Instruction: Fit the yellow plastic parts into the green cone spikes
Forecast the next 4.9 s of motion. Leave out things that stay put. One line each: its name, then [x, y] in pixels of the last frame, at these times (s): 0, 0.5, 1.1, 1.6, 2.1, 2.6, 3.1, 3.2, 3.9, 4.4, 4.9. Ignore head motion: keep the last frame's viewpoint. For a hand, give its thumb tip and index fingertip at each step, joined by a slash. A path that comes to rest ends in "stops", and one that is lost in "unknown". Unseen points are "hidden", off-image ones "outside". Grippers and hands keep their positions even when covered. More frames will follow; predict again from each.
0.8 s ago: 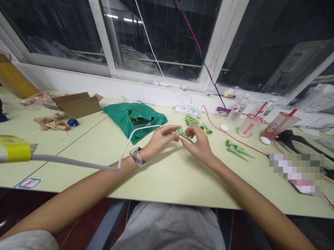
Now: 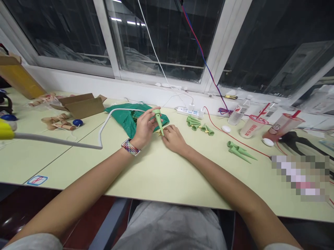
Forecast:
green cone spike: [159, 120] [160, 121] [183, 141] [181, 145] [181, 141] [183, 146] [181, 142] [176, 134] [168, 126] [177, 138] [178, 140]
small yellow plastic part: hidden [161, 155] [188, 140] [185, 140] [186, 139] [187, 142] [186, 139] [181, 132] [172, 122] [181, 137] [182, 139]
small yellow plastic part: hidden hidden hidden hidden hidden hidden hidden hidden [175, 143] [185, 138] [186, 140]
left hand: [157, 113]/[160, 109] [158, 113]/[161, 109] [181, 137]/[184, 130] [183, 140]/[184, 135] [182, 138]/[181, 131] [183, 143]/[180, 142] [182, 140]/[179, 135] [177, 132]/[176, 127] [169, 122]/[166, 121] [183, 138]/[178, 131] [184, 141]/[180, 133]
right hand: [162, 136]/[160, 135] [163, 154]/[162, 156] [191, 141]/[187, 139] [190, 144]/[184, 146] [188, 141]/[187, 141] [187, 144]/[187, 147] [185, 140]/[185, 142] [183, 137]/[182, 138] [179, 140]/[174, 142] [187, 139]/[185, 139] [185, 141]/[186, 139]

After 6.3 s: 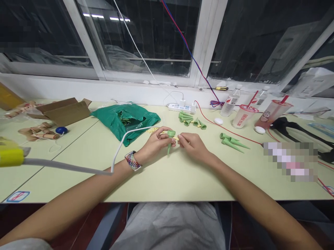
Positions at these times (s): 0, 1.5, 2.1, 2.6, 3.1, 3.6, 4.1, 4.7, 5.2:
green cone spike: [170, 140] [173, 137] [169, 140] [167, 135] [187, 118] hidden hidden hidden hidden
green cone spike: [231, 144] [231, 144] [231, 144] [231, 144] [231, 144] [231, 144] [212, 137] [159, 133] [147, 120]
small yellow plastic part: [177, 140] [177, 139] [174, 138] [172, 134] hidden hidden hidden hidden hidden
left hand: [175, 139]/[171, 132] [176, 142]/[172, 132] [176, 141]/[171, 133] [174, 136]/[168, 128] [168, 132]/[163, 118] [167, 134]/[168, 123] [171, 137]/[172, 127] [163, 126]/[165, 122] [147, 113]/[145, 110]
right hand: [178, 136]/[179, 144] [175, 135]/[181, 145] [176, 138]/[179, 145] [171, 140]/[173, 142] [191, 120]/[189, 120] [211, 117]/[210, 118] [209, 141]/[209, 138] [163, 124]/[165, 121] [152, 133]/[152, 132]

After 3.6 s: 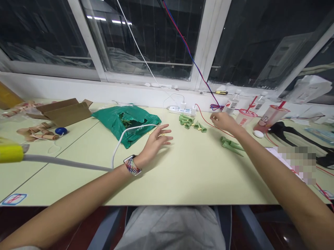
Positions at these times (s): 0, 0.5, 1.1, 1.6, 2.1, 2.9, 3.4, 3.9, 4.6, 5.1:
green cone spike: [231, 149] [214, 141] [162, 135] [150, 122] [151, 122] [171, 140] [172, 139] [166, 135] [154, 126] [156, 130]
small yellow plastic part: hidden hidden hidden hidden [155, 140] [174, 137] [174, 138] [170, 132] [158, 121] [160, 127]
small yellow plastic part: hidden hidden hidden hidden hidden hidden hidden hidden [162, 135] [170, 136]
left hand: [169, 137]/[169, 126] [172, 140]/[174, 130] [165, 129]/[166, 125] [150, 115]/[147, 112] [152, 117]/[151, 112] [170, 136]/[172, 129] [173, 138]/[170, 131] [169, 133]/[166, 126] [156, 120]/[153, 119] [161, 125]/[156, 120]
right hand: [212, 120]/[210, 121] [210, 144]/[209, 141] [165, 126]/[167, 124] [153, 135]/[153, 134] [159, 140]/[156, 141] [177, 139]/[174, 138] [173, 138]/[175, 140] [168, 133]/[173, 133] [165, 135]/[163, 135] [171, 138]/[169, 136]

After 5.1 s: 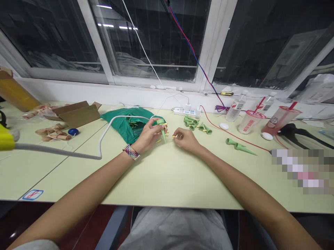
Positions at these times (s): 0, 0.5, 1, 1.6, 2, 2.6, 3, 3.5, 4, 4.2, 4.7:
green cone spike: [163, 131] [171, 137] [173, 138] [174, 135] [173, 138] [174, 141] [176, 139] [178, 139] [176, 139] [181, 143] [177, 143]
small yellow plastic part: [166, 128] [174, 136] [176, 137] hidden hidden hidden hidden hidden hidden hidden hidden
small yellow plastic part: [175, 137] [178, 137] [180, 137] [180, 138] [178, 137] [181, 139] [180, 141] stops
left hand: [167, 126]/[162, 121] [177, 136]/[172, 129] [179, 138]/[174, 130] [179, 140]/[175, 131] [181, 138]/[173, 130] [181, 141]/[176, 132] [181, 143]/[175, 134] [180, 145]/[176, 136] [181, 141]/[174, 133] [176, 145]/[181, 143] [182, 142]/[179, 137]
right hand: [176, 138]/[175, 137] [179, 137]/[179, 137] [182, 138]/[182, 137] [179, 132]/[179, 143] [180, 136]/[180, 141] [184, 134]/[185, 142] [181, 135]/[183, 146] stops

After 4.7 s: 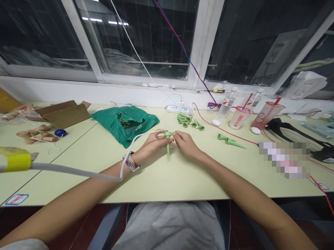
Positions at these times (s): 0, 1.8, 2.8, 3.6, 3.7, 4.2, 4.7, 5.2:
green cone spike: [168, 141] [169, 136] [192, 120] [192, 123] [192, 123] [192, 123] hidden hidden
green cone spike: [233, 142] [233, 142] [233, 142] [226, 141] [225, 140] [221, 139] [152, 126] [146, 124]
left hand: [174, 140]/[172, 135] [176, 141]/[174, 142] [164, 135]/[167, 132] [159, 133]/[163, 128] [161, 134]/[165, 126] [156, 123]/[159, 117] [154, 120]/[156, 117] [148, 119]/[150, 116]
right hand: [172, 134]/[177, 142] [174, 130]/[174, 137] [193, 118]/[196, 119] [207, 124]/[208, 123] [219, 131]/[221, 129] [221, 143]/[222, 140] [154, 122]/[160, 117] [161, 143]/[156, 144]

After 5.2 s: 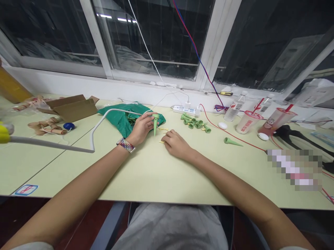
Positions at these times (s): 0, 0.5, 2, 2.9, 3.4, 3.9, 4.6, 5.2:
green cone spike: [156, 123] [171, 137] [177, 145] [179, 141] [173, 132] [158, 123] [175, 140] [178, 139]
small yellow plastic part: [163, 142] [178, 148] [179, 140] [183, 137] [177, 129] [162, 120] [179, 138] hidden
small yellow plastic part: hidden hidden hidden hidden hidden [165, 135] [181, 138] [183, 140]
left hand: [156, 118]/[157, 114] [170, 131]/[172, 124] [176, 140]/[176, 135] [177, 138]/[176, 132] [172, 130]/[173, 123] [160, 121]/[158, 116] [179, 138]/[178, 132] [183, 142]/[179, 134]
right hand: [166, 142]/[162, 143] [182, 148]/[177, 149] [178, 141]/[179, 142] [181, 137]/[183, 138] [178, 133]/[178, 131] [168, 135]/[165, 135] [187, 139]/[183, 141] [183, 138]/[182, 146]

